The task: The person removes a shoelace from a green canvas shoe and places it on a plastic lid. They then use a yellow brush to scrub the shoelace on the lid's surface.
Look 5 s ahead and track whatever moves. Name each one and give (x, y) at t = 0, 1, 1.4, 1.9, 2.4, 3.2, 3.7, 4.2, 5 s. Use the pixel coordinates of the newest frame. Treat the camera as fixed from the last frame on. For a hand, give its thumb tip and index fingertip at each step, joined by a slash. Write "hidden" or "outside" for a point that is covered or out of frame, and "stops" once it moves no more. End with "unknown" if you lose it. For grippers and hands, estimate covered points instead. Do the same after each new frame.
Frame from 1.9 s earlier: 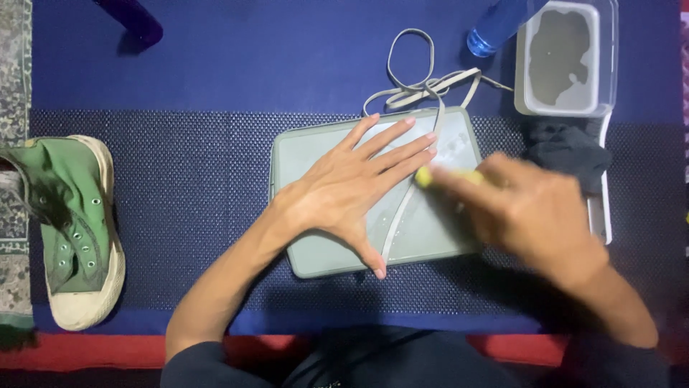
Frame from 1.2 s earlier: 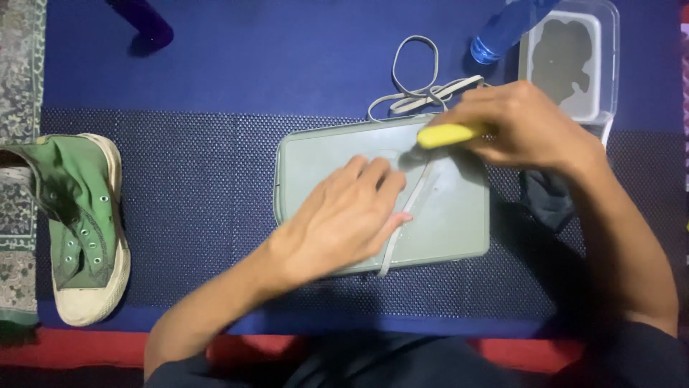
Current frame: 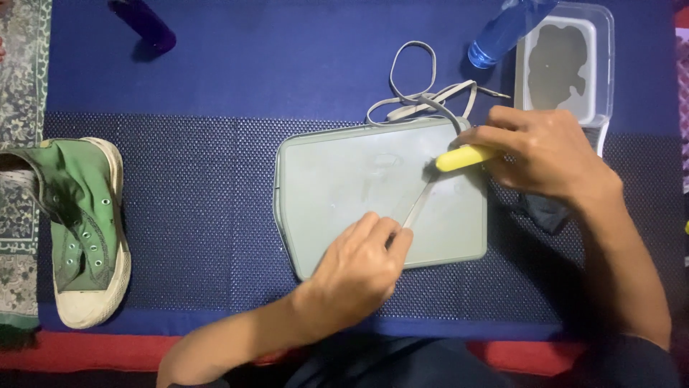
yellow scrub brush: (470, 156) (453, 232) (463, 193) (459, 194) (461, 195) (457, 195) (449, 212) (430, 252) (438, 236)
left hand: (384, 240)/(393, 247) (396, 269)/(444, 165) (388, 283)/(445, 163) (390, 287)/(442, 157) (390, 286)/(444, 157) (400, 282)/(442, 168) (394, 285)/(443, 168) (380, 294)/(440, 168) (401, 270)/(440, 173)
right hand: (484, 152)/(464, 137) (473, 240)/(433, 228) (477, 220)/(435, 207) (461, 222)/(431, 207) (478, 226)/(432, 207) (466, 211)/(433, 197) (464, 225)/(425, 211) (448, 256)/(410, 241) (459, 244)/(419, 226)

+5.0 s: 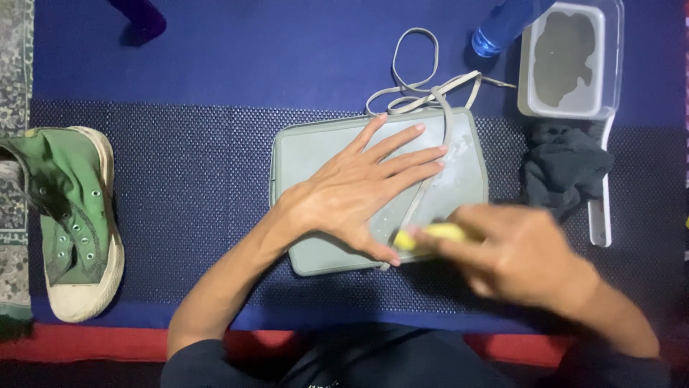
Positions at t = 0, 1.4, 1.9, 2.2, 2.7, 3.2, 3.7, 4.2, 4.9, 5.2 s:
yellow scrub brush: (437, 234) (439, 227) (437, 227) (445, 217) (448, 209) (456, 198) (463, 189) (466, 187) (445, 218) (452, 197)
left hand: (398, 268)/(440, 168) (387, 288)/(436, 174) (398, 257)/(435, 174) (401, 262)/(440, 167) (400, 264)/(438, 170) (398, 265)/(439, 169) (400, 267)/(439, 171) (401, 268)/(440, 170) (396, 281)/(439, 169) (395, 280)/(439, 169)
right hand: (459, 242)/(417, 224) (468, 232)/(428, 214) (463, 227)/(423, 214) (458, 222)/(421, 208) (456, 220)/(421, 208) (468, 221)/(429, 208) (473, 215)/(439, 198) (471, 211)/(437, 196) (454, 241)/(417, 226) (457, 223)/(426, 210)

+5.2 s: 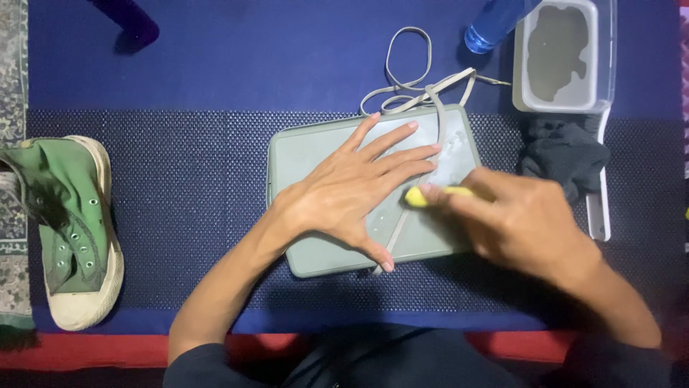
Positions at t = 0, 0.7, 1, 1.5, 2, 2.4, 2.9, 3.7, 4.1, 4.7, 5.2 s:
yellow scrub brush: (448, 194) (460, 181) (454, 189) (613, 66) (615, 52) (440, 225) (436, 226) (435, 227) (436, 228) (458, 190) (468, 177)
right hand: (454, 220)/(422, 207) (458, 211)/(432, 195) (459, 206)/(433, 190) (597, 85)/(600, 53) (611, 68)/(611, 32) (474, 233)/(429, 212) (470, 230)/(423, 209) (453, 238)/(412, 223) (466, 241)/(424, 214) (477, 219)/(432, 196) (478, 203)/(435, 184)

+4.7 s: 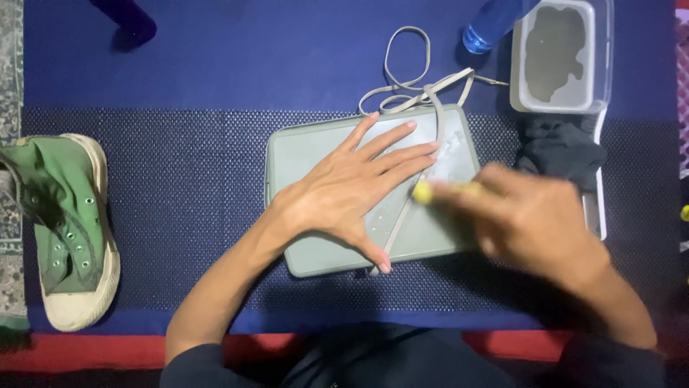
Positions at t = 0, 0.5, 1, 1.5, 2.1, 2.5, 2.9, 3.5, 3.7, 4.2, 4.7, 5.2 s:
yellow scrub brush: (455, 190) (466, 176) (467, 174) (461, 180) (425, 253) (418, 256) (431, 224) (434, 226) (434, 223) (441, 210) (446, 206) (492, 147)
right hand: (474, 218)/(430, 195) (475, 202)/(432, 183) (472, 200)/(437, 182) (468, 205)/(437, 187) (447, 255)/(403, 241) (443, 257)/(402, 245) (451, 244)/(404, 227) (458, 232)/(412, 215) (461, 223)/(422, 206) (468, 207)/(425, 193) (471, 205)/(428, 189) (488, 168)/(474, 128)

